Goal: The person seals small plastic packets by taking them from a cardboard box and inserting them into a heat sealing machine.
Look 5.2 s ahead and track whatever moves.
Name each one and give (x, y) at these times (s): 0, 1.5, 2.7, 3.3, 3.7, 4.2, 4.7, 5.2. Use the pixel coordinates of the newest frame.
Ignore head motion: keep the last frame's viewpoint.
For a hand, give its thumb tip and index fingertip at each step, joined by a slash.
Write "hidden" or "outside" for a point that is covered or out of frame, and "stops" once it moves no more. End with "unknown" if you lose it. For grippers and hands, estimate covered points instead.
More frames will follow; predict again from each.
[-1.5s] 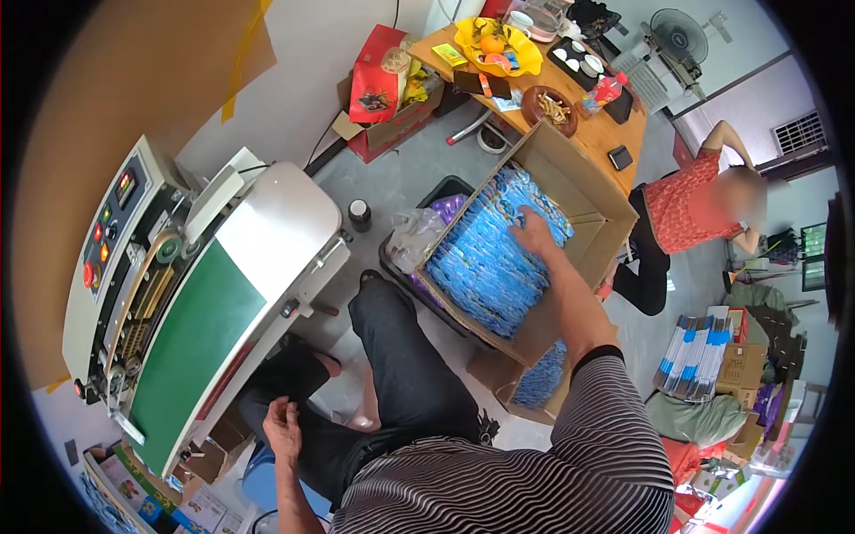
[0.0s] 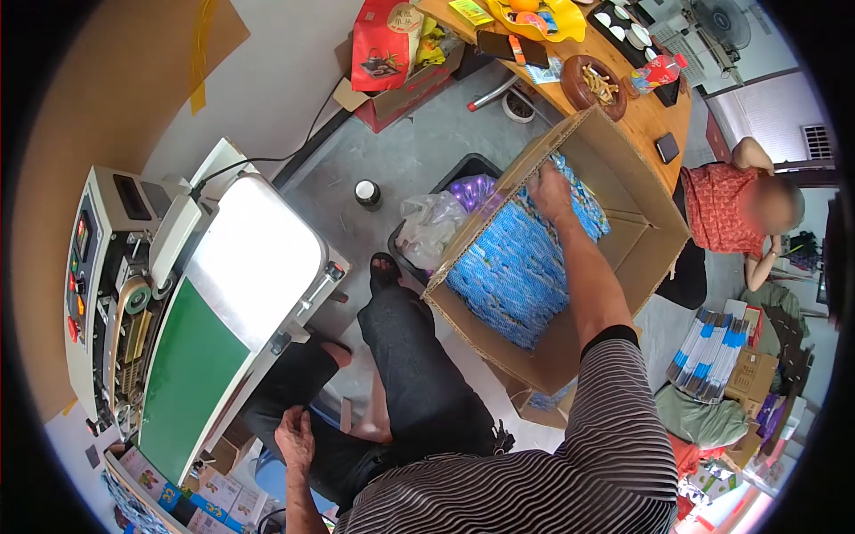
stack of blue and white plastic packets: hidden (553, 179) (316, 494) (293, 480) (259, 476) (207, 474) (179, 446) (167, 437)
small blue and white plastic packet: hidden hidden hidden hidden (271, 481) (167, 381) (156, 336) (132, 420)
left hand: (305, 415)/(300, 410) (306, 415)/(303, 410) (335, 476)/(333, 459) (318, 497)/(295, 466) (284, 492)/(259, 465) (218, 480)/(197, 454) (187, 455)/(175, 425) (174, 443)/(165, 418)
right hand: (532, 178)/(537, 156) (546, 171)/(554, 160) (282, 508)/(258, 495) (265, 487)/(251, 456) (283, 481)/(280, 467) (182, 362)/(184, 342) (160, 324)/(168, 315) (150, 396)/(160, 387)

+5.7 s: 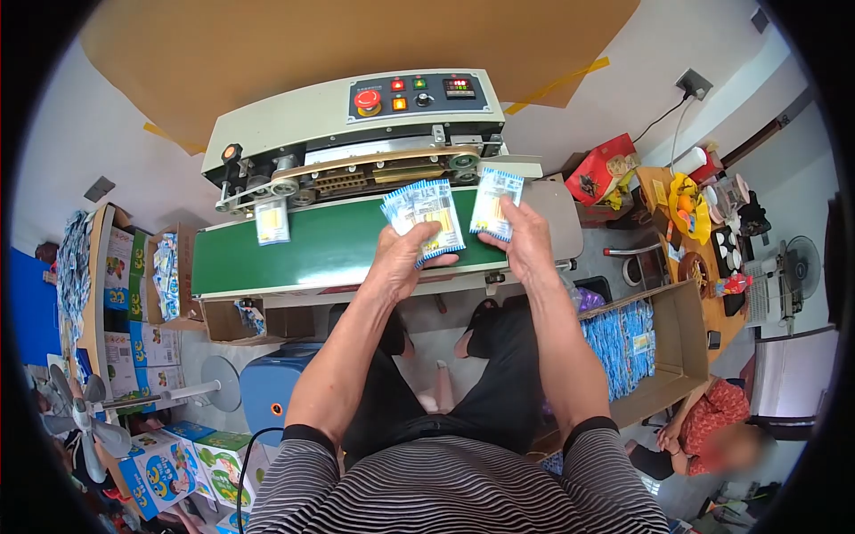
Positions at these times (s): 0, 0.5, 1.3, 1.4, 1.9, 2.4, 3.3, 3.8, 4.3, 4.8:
stack of blue and white plastic packets: (425, 218) (429, 211) (439, 209) (439, 208) (434, 204) (428, 204) (430, 203) (424, 198) hidden hidden
small blue and white plastic packet: (497, 203) (480, 182) (295, 205) (295, 205) (295, 205) hidden hidden hidden hidden hidden
small blue and white plastic packet: hidden hidden (492, 190) (487, 189) (372, 206) (372, 206) hidden hidden hidden hidden
small blue and white plastic packet: hidden hidden hidden hidden (473, 210) (476, 189) (276, 217) (276, 217) hidden hidden
small blue and white plastic packet: hidden hidden hidden hidden hidden hidden (486, 192) (383, 201) stops
small blue and white plastic packet: hidden hidden hidden hidden hidden hidden hidden (461, 206) (476, 190) (360, 205)
small blue and white plastic packet: hidden hidden hidden hidden hidden hidden hidden hidden (431, 204) (477, 202)
left hand: (441, 224)/(440, 209) (448, 218)/(442, 206) (455, 211)/(452, 203) (455, 210)/(451, 202) (468, 211)/(458, 203) (454, 206)/(448, 202) (449, 205)/(448, 201) (462, 207)/(456, 201) (449, 207)/(447, 206) (468, 214)/(471, 216)
right hand: (502, 199)/(488, 199) (477, 186)/(468, 188) (492, 186)/(484, 190) (483, 184)/(475, 188) (483, 201)/(469, 205) (482, 179)/(475, 185) (492, 182)/(484, 189) (478, 200)/(464, 207) (483, 182)/(475, 192) (486, 199)/(474, 204)

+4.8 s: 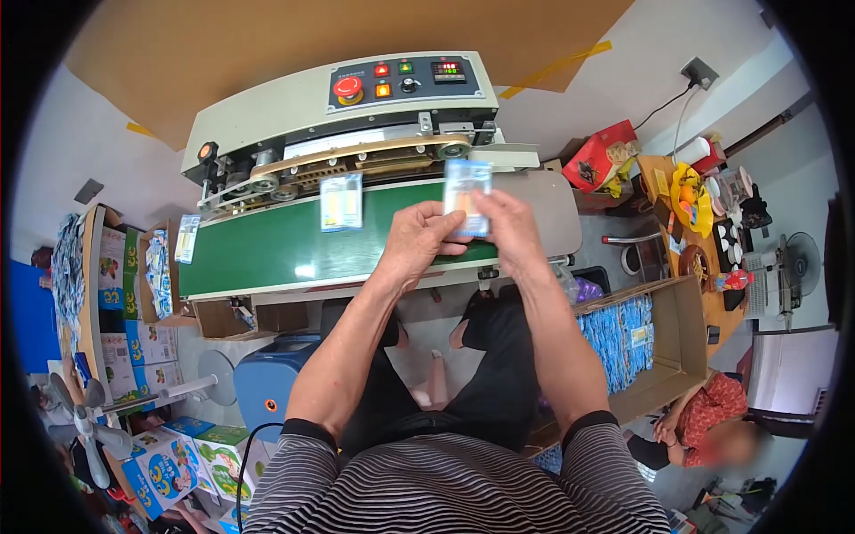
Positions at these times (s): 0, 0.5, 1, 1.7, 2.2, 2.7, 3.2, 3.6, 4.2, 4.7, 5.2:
stack of blue and white plastic packets: hidden hidden hidden hidden hidden hidden hidden hidden hidden (641, 308) (654, 323)
small blue and white plastic packet: (468, 196) (444, 189) (342, 210) hidden hidden hidden hidden hidden hidden hidden hidden
left hand: (458, 210)/(461, 211) (456, 230)/(457, 239) (489, 350)/(486, 355) (519, 391)/(512, 385) (518, 395)/(509, 388) (520, 394)/(511, 386) (519, 394)/(510, 385) (521, 392)/(511, 384) (523, 391)/(511, 384) (521, 392)/(510, 388) (552, 369)/(549, 357)
right hand: (478, 193)/(464, 197) (470, 173)/(462, 183) (634, 318)/(632, 317) (639, 336)/(642, 341) (639, 317)/(644, 316) (615, 310)/(632, 297) (616, 308)/(627, 294) (625, 303)/(633, 298) (618, 302)/(629, 300) (636, 308)/(643, 305) (653, 323)/(655, 319)

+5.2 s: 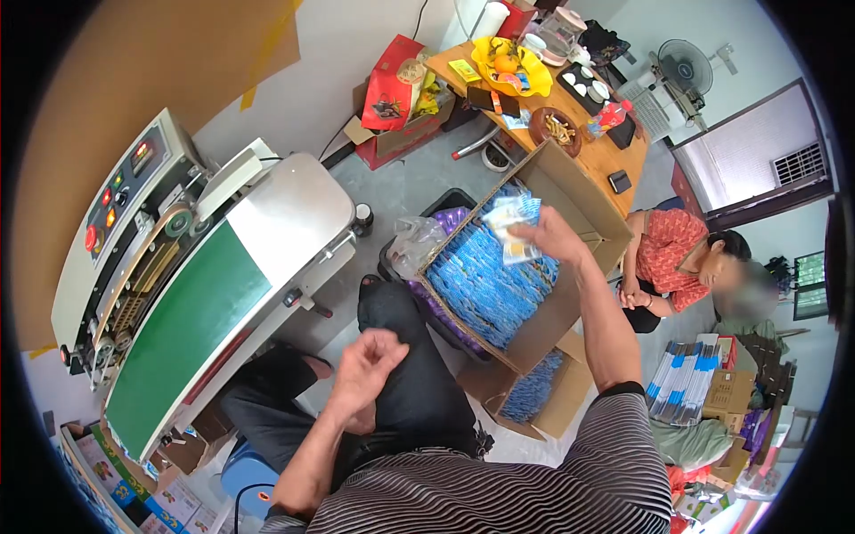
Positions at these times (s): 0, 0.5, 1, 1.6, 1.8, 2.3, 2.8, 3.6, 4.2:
stack of blue and white plastic packets: (514, 227) (352, 383) (252, 393) (184, 383) (177, 372) (169, 366) (170, 367) (159, 355) (170, 339)
small blue and white plastic packet: hidden hidden (264, 391) (205, 259) (193, 242) (164, 282) (110, 372) (110, 372) hidden
small blue and white plastic packet: hidden hidden hidden hidden hidden hidden (180, 329) (186, 254) (117, 362)
left hand: (406, 355)/(397, 343) (370, 416)/(362, 366) (274, 414)/(258, 390) (205, 392)/(196, 374) (194, 383)/(186, 363) (180, 373)/(175, 356) (186, 365)/(181, 348) (171, 358)/(167, 334) (196, 345)/(184, 326)
right hand: (511, 229)/(514, 221) (347, 409)/(345, 386) (286, 400)/(279, 382) (230, 253)/(230, 250) (214, 237)/(218, 238) (173, 272)/(181, 275) (190, 324)/(194, 324) (194, 243)/(196, 249) (182, 326)/(184, 329)

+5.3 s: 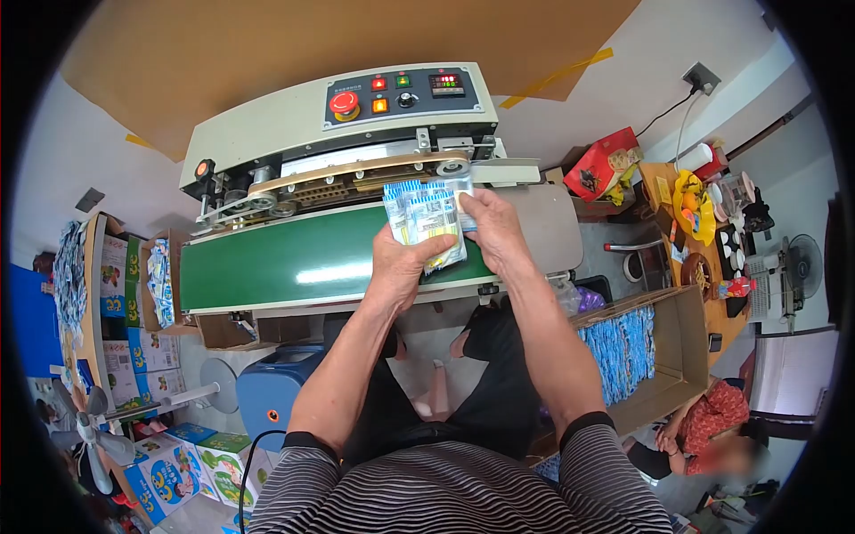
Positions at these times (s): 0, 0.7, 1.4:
small blue and white plastic packet: (462, 203) (276, 232) (276, 232)
small blue and white plastic packet: hidden (469, 226) (474, 197)
left hand: (453, 239)/(438, 213) (463, 235)/(450, 214) (427, 222)/(420, 208)
right hand: (464, 195)/(455, 193) (479, 219)/(463, 221) (477, 195)/(465, 192)

